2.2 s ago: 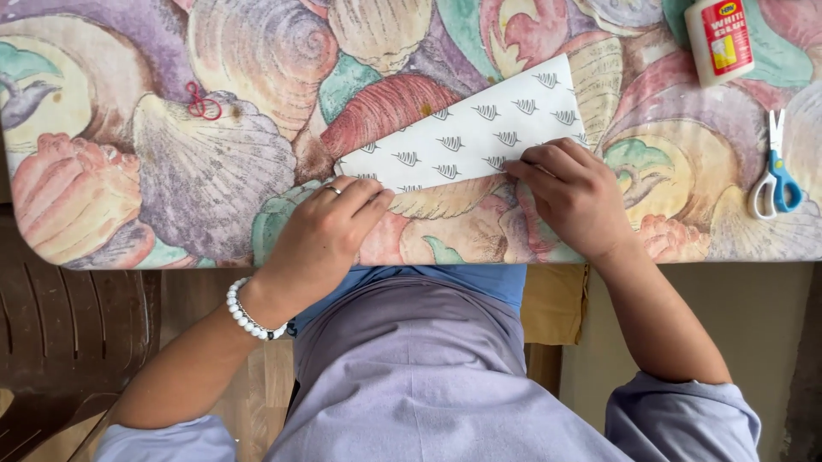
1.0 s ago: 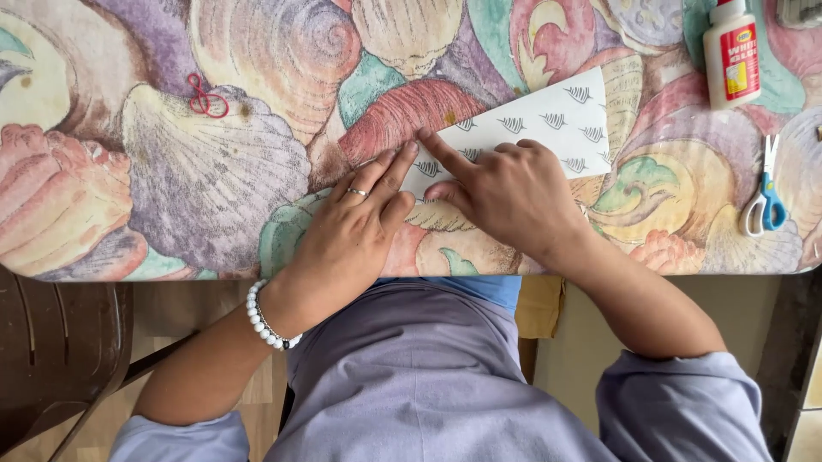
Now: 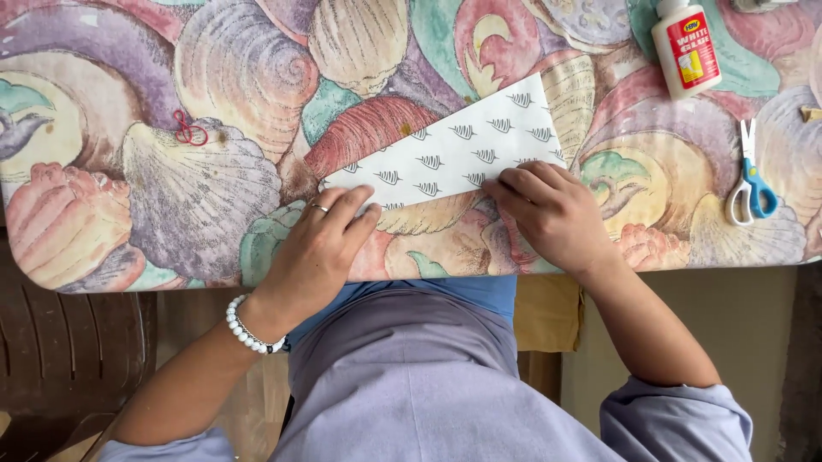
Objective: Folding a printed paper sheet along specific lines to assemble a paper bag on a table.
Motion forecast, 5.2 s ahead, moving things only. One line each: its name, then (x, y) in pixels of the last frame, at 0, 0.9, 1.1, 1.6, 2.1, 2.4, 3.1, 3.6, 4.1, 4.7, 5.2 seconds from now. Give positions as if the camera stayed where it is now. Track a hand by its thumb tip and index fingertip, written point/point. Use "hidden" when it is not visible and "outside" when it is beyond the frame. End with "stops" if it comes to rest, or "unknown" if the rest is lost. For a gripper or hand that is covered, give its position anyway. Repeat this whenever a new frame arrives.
folded leaf-print paper sleeve: (452, 154) (455, 156) (454, 157) (462, 154) (516, 62) outside outside stops
left hand: (355, 224)/(374, 214) (362, 223)/(381, 192) (358, 226)/(379, 167) (416, 173)/(405, 131) (538, 117)/(520, 123) (532, 117)/(522, 89) (427, 148)/(427, 109) outside outside outside outside
right hand: (502, 189)/(493, 190) (426, 184)/(418, 128) (490, 138)/(479, 120) (710, 17)/(722, 9) (595, 136)/(669, 66) outside outside outside outside outside outside

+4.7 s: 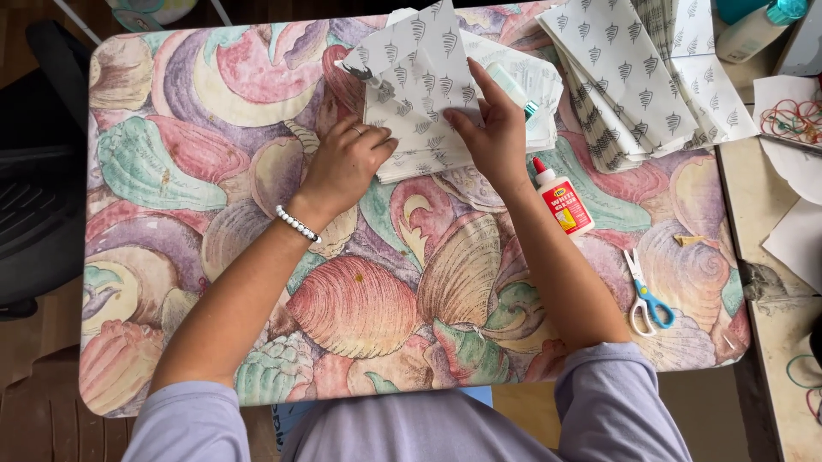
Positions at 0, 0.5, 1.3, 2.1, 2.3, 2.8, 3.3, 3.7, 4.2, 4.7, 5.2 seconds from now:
bunch of printed paper sheets: (421, 77) (412, 80) (418, 137) (285, 228) (270, 320) (331, 301) (349, 330) (350, 328) (360, 309) (359, 314) (366, 309)
small white bottle with teal cap: (512, 90) (512, 90) (498, 99) (510, 94) stops
left hand: (385, 150)/(396, 144) (399, 141)/(396, 136) (351, 52)/(377, 69) (235, 251)/(226, 226) (216, 348)/(197, 351) (239, 352)/(215, 329) (246, 365)/(252, 354) (264, 342)/(269, 338) (252, 347)/(260, 339) (259, 352)/(271, 342) (269, 352)/(274, 339)
right hand: (447, 113)/(471, 63) (438, 124)/(467, 67) (482, 125)/(521, 40) (462, 173)/(491, 73) (406, 303)/(393, 175) (421, 300)/(446, 277) (426, 330)/(471, 293) (426, 326)/(471, 283) (448, 314)/(477, 298) (442, 324)/(488, 295) (435, 321)/(467, 293)

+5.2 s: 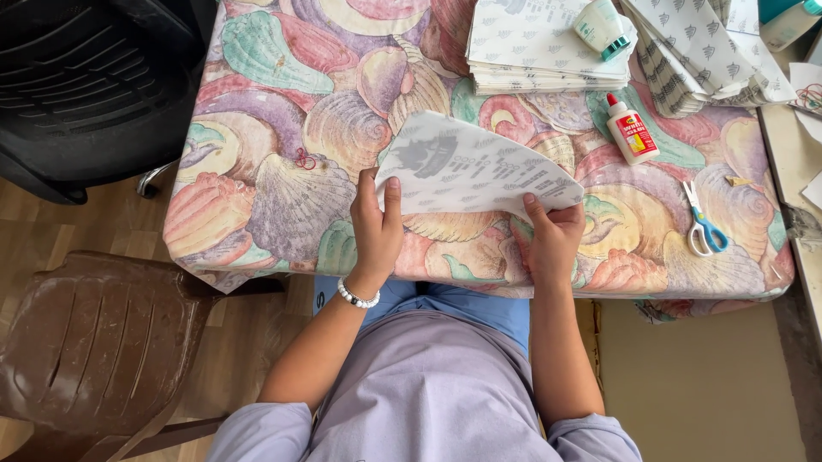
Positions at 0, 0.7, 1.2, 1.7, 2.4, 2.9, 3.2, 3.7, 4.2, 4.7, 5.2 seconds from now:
bunch of printed paper sheets: (473, 169) (473, 177) (476, 179) (477, 174) (468, 178) (459, 179) (458, 186) (459, 180) (453, 174) (452, 179) (448, 195)
left hand: (390, 182)/(390, 179) (391, 181)/(393, 179) (406, 185)/(392, 180) (402, 184)/(399, 180) (404, 185)/(402, 180) (401, 195)/(397, 193) (420, 192)/(402, 154) (380, 171)/(390, 173) (374, 172)/(383, 174) (380, 175)/(385, 182) (381, 187)/(386, 193)
right hand: (527, 198)/(560, 174) (526, 200)/(552, 182) (530, 198)/(560, 177) (527, 198)/(563, 171) (519, 149)/(534, 122) (498, 145)/(497, 144) (496, 147)/(498, 151) (533, 204)/(591, 131) (524, 194)/(549, 166) (535, 176)/(561, 150) (511, 157)/(511, 159)

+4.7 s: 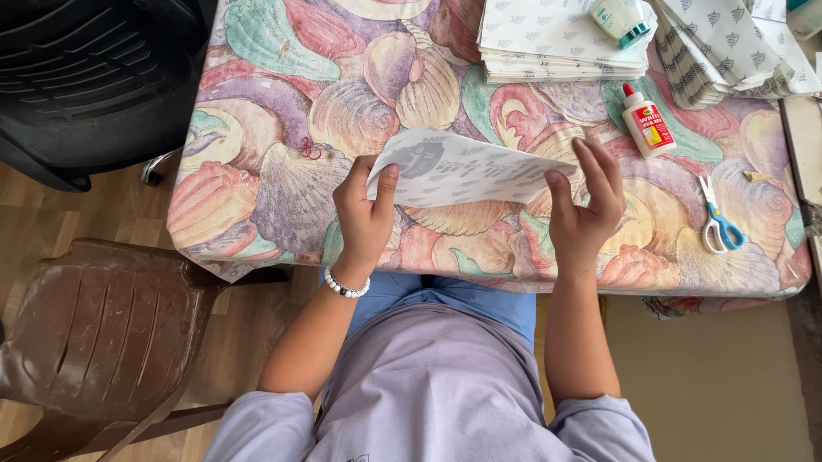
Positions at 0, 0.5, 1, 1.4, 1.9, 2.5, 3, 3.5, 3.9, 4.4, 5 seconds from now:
bunch of printed paper sheets: (462, 169) (458, 185) (462, 157) (475, 141) (466, 153) (454, 146) (449, 149) (475, 201) stops
left hand: (388, 164)/(392, 171) (389, 177)/(393, 183) (394, 157)/(401, 151) (376, 136)/(391, 138) (371, 145)/(386, 140) (374, 147)/(386, 138) (370, 149)/(388, 148) (395, 160)/(388, 140) (415, 141)/(421, 136) (412, 144)/(413, 147) (423, 141)/(416, 149)
right hand: (548, 167)/(577, 140) (524, 147)/(524, 149) (528, 141)/(549, 98) (536, 168)/(565, 135) (536, 185)/(560, 160) (539, 140)/(565, 106) (508, 124)/(505, 127) (494, 143)/(496, 142) (483, 144)/(487, 145) (487, 147)/(490, 147) (490, 164)/(502, 171)

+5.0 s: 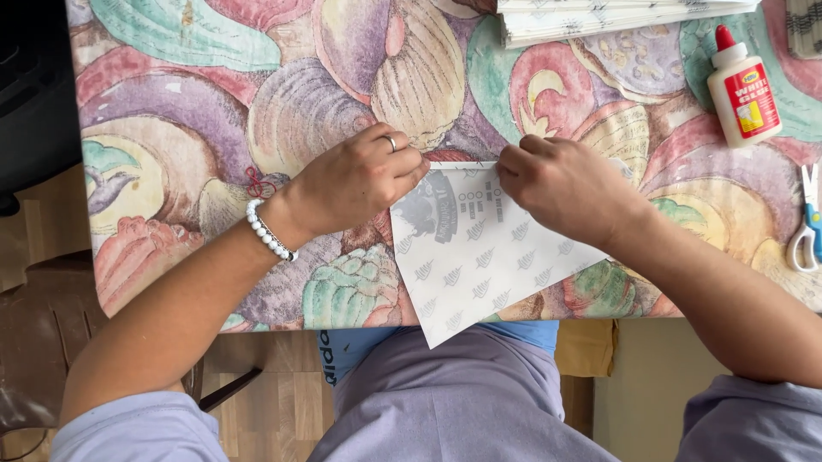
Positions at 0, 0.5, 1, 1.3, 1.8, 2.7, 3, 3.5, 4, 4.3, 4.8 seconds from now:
bunch of printed paper sheets: (488, 241) (483, 238) (483, 238) (487, 240) (506, 240) (503, 238) (500, 240) (496, 237) (501, 240) stops
left hand: (418, 169)/(408, 176) (413, 161)/(387, 188) (353, 177)/(379, 165) (420, 213)/(462, 173) (457, 214)/(459, 159) (451, 216)/(470, 158) (449, 214)/(475, 156) (448, 212)/(476, 160) (452, 206)/(476, 164) (471, 206)/(510, 159) (481, 196)/(502, 165)
right hand: (512, 179)/(528, 187) (510, 176)/(466, 162) (510, 177)/(466, 164) (506, 175)/(465, 162) (594, 159)/(562, 155) (604, 176)/(530, 152) (585, 175)/(517, 158) (569, 177)/(552, 163) (575, 175)/(579, 174) (582, 175)/(592, 182) (604, 184)/(574, 167)

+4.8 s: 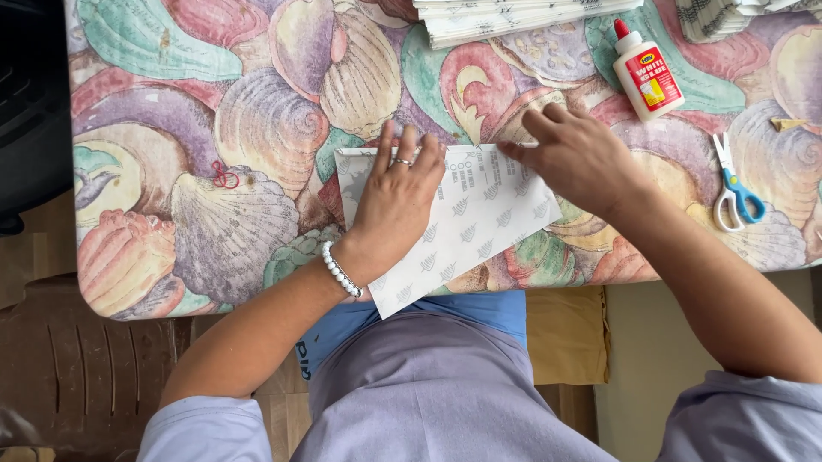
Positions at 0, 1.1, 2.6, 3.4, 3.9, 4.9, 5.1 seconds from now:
bunch of printed paper sheets: (447, 218) (452, 214) (460, 189) (510, 231) (474, 214) (491, 214) (489, 220)
left hand: (421, 178)/(437, 150) (430, 184)/(459, 151) (391, 219)/(400, 193) (378, 193)/(378, 154) (374, 194)/(385, 183) (398, 261)/(404, 255) (398, 260)/(401, 254)
right hand: (533, 163)/(505, 150) (616, 172)/(575, 136) (502, 196)/(557, 131) (478, 186)/(447, 137) (431, 180)/(414, 129) (405, 293)/(408, 262) (411, 295)/(412, 267)

